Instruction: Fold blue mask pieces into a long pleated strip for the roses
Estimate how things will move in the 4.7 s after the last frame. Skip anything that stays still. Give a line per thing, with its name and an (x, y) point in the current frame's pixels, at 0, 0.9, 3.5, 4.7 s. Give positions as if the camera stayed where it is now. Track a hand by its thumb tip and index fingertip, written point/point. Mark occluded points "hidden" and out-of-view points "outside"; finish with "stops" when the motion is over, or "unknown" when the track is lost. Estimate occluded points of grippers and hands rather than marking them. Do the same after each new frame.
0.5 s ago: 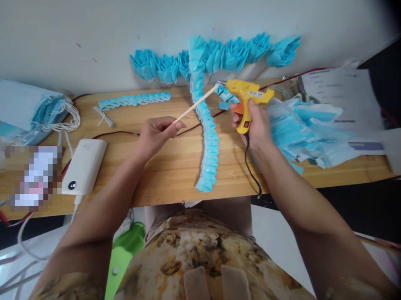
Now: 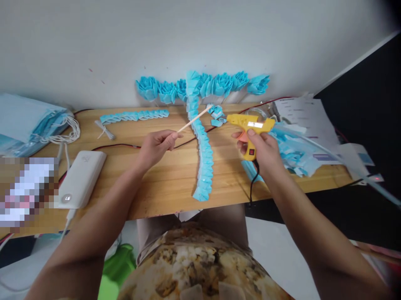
yellow hot glue gun: (251, 131) (250, 153) (245, 154) (245, 154)
thin wooden skewer: (192, 121) (192, 122) (169, 163) hidden
thin white tape roll: (256, 113) (256, 113) (259, 110) (377, 53)
thin white tape roll: (254, 116) (254, 116) hidden (245, 111)
left hand: (182, 133)/(181, 142) (181, 136)/(181, 140) (156, 159)/(156, 163) (241, 122)/(238, 127)
right hand: (245, 128)/(238, 136) (250, 151)/(244, 152) (259, 111)/(265, 114) (396, 55)/(399, 60)

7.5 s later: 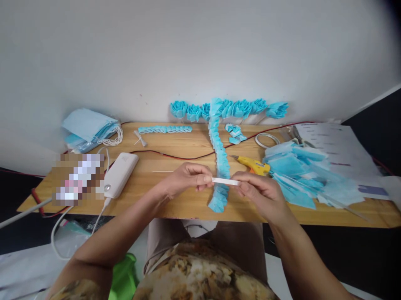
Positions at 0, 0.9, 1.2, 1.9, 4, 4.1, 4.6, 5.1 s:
thin white tape roll: (223, 181) (227, 175) (225, 192) (218, 187) (171, 161) (170, 161) (168, 158) (167, 158)
white-handled scissors: (296, 137) (296, 137) (296, 137) (296, 137) (290, 169) (262, 190) (253, 189) (260, 206)
left hand: (216, 179)/(212, 183) (212, 174)/(206, 178) (208, 186)/(204, 193) (196, 174)/(194, 185) (169, 168)/(169, 169) (167, 167)/(168, 167) (167, 166)/(168, 169) (160, 158)/(156, 160)
right hand: (237, 183)/(227, 185) (233, 186)/(226, 183) (233, 198)/(224, 202) (353, 137)/(342, 132) (289, 175)/(269, 164) (255, 194)/(248, 180) (252, 196)/(250, 181) (276, 207)/(243, 194)

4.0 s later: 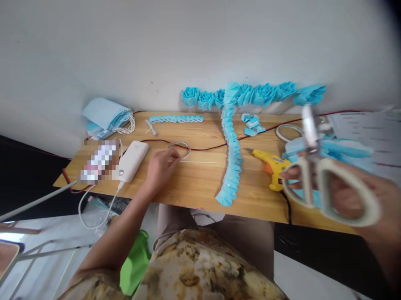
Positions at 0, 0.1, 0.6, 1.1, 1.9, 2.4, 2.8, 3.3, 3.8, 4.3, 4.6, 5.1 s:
thin white tape roll: (180, 151) (179, 151) (177, 148) (175, 148) (219, 164) (223, 163) (201, 147) (190, 140) stops
white-handled scissors: (318, 167) (278, 187) (268, 186) (274, 205) (228, 200) (232, 197) (224, 206) (238, 200) (284, 196) (261, 196) (267, 203) (267, 203)
small white piece of tape: hidden hidden hidden hidden hidden hidden (200, 172) (224, 171) (218, 177) (223, 168) (226, 175) (261, 187)
left hand: (178, 157)/(178, 159) (176, 157)/(177, 157) (176, 156)/(177, 158) (169, 147)/(165, 149) (205, 164)/(197, 169) (214, 173)/(205, 166) (200, 156)/(195, 148) (217, 168)/(218, 168) (215, 179)/(207, 181) (218, 168)/(211, 177) (221, 173)/(216, 181) (208, 170)/(212, 167)
right hand: (315, 174)/(291, 159) (269, 191)/(262, 175) (265, 193)/(264, 177) (293, 208)/(255, 190) (242, 202)/(207, 187) (235, 194)/(210, 183) (223, 217)/(199, 194) (236, 205)/(218, 187) (267, 197)/(261, 183) (265, 198)/(265, 192) (244, 179)/(240, 173) (269, 189)/(268, 195)

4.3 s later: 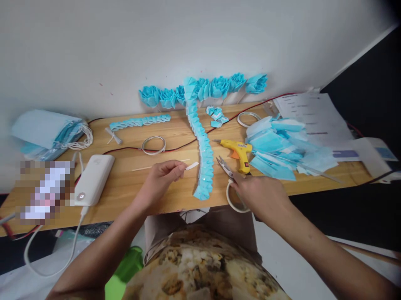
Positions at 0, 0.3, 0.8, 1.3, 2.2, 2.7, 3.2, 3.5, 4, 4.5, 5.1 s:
small white piece of tape: (192, 166) (196, 171) (229, 175) (221, 103) (192, 87) (190, 80) (192, 80) (193, 80) (195, 82) (197, 84) (199, 86)
left hand: (186, 166)/(182, 177) (191, 171)/(188, 180) (178, 171)/(183, 166) (177, 95)/(179, 90) (185, 86)/(184, 88) (186, 85)/(186, 88) (187, 80)/(188, 81) (188, 81)/(187, 85) (191, 83)/(189, 87) (193, 85)/(193, 88) (195, 86)/(194, 90)
right hand: (236, 183)/(237, 177) (213, 171)/(210, 167) (235, 176)/(235, 180) (224, 102)/(228, 109) (197, 86)/(198, 88) (195, 81)/(197, 84) (194, 80)/(198, 84) (194, 74)/(199, 83) (194, 85)/(195, 73) (194, 80)/(196, 83) (200, 69)/(200, 81)

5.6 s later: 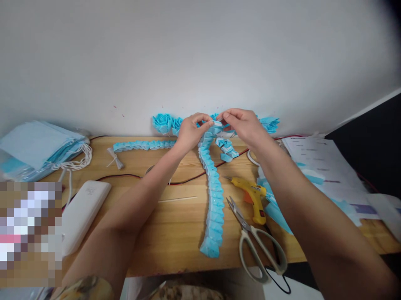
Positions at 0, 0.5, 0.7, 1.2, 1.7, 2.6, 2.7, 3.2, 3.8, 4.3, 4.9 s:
right hand: (220, 113)/(217, 120) (218, 113)/(215, 111) (216, 119)/(213, 114) (211, 122)/(207, 114) (216, 120)/(216, 129) (215, 126)/(214, 129) (217, 126)/(215, 129) (217, 126)/(215, 130) (216, 127)/(213, 130) (221, 129)/(219, 122) (219, 131)/(219, 133)

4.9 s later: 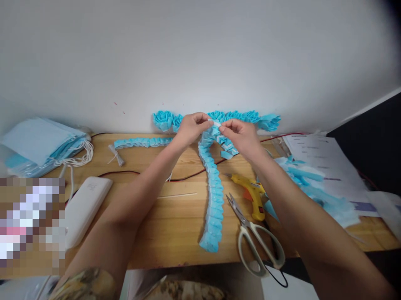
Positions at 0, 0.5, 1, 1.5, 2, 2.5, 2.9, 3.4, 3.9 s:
small white piece of tape: (217, 124) hidden hidden hidden hidden (220, 123) (220, 120) (220, 117) (222, 122)
left hand: (213, 123)/(210, 124) (219, 120)/(216, 126) (213, 126)/(217, 127) (214, 126)/(216, 129) (212, 126)/(214, 130) (210, 121)/(211, 125) (216, 125)/(218, 127) (216, 127)/(219, 127) (217, 121)/(216, 120)

